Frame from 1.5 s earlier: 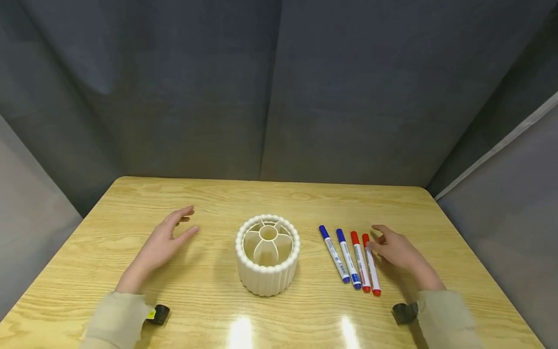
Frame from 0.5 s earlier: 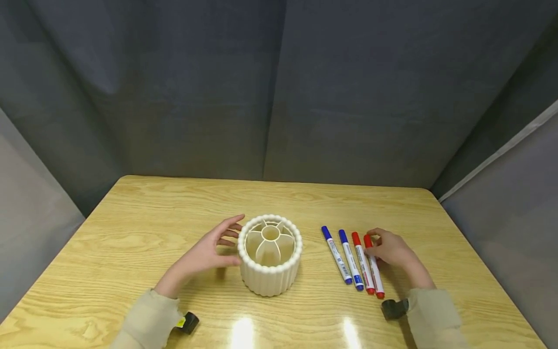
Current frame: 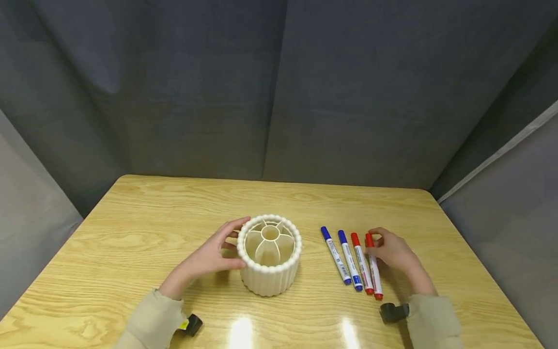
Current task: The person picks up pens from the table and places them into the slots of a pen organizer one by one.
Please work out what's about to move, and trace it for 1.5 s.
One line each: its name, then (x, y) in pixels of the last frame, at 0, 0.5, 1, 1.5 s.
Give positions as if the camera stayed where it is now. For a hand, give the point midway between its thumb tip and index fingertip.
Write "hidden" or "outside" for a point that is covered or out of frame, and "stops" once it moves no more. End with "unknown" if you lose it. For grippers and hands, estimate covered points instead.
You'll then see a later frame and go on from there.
red-capped marker: (374, 267) (370, 250) (358, 239) (345, 229)
right hand: (373, 239) (371, 221) (361, 211) (353, 203)

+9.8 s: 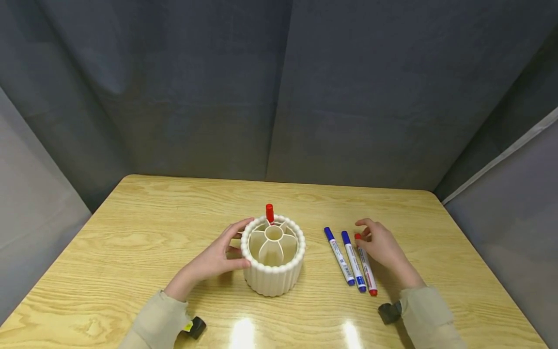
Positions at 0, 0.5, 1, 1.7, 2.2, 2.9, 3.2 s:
red-capped marker: (365, 265) (365, 265) (367, 265) (363, 254) (355, 241) (336, 224) (331, 217)
right hand: (362, 230) (361, 235) (362, 238) (361, 223) (356, 212) (344, 196) (341, 189)

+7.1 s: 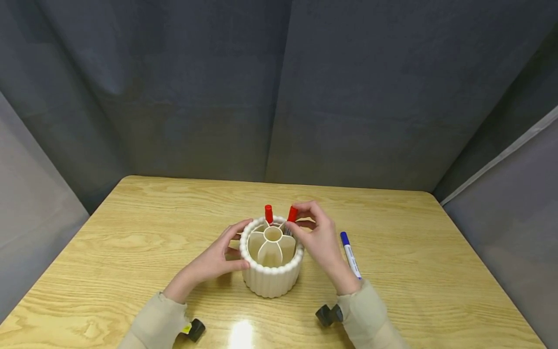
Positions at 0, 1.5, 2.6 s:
right hand: (297, 215) (322, 209) (344, 223)

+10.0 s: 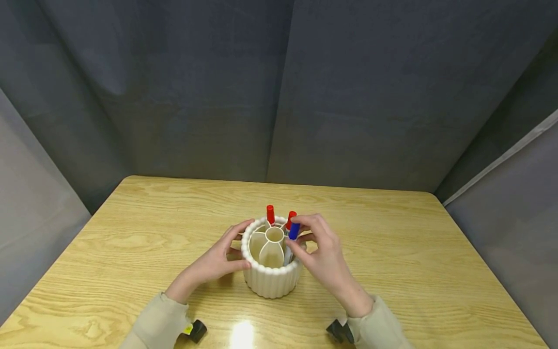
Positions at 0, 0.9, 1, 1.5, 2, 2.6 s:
right hand: (297, 230) (296, 235) (296, 236) (298, 236) (299, 234) (310, 227)

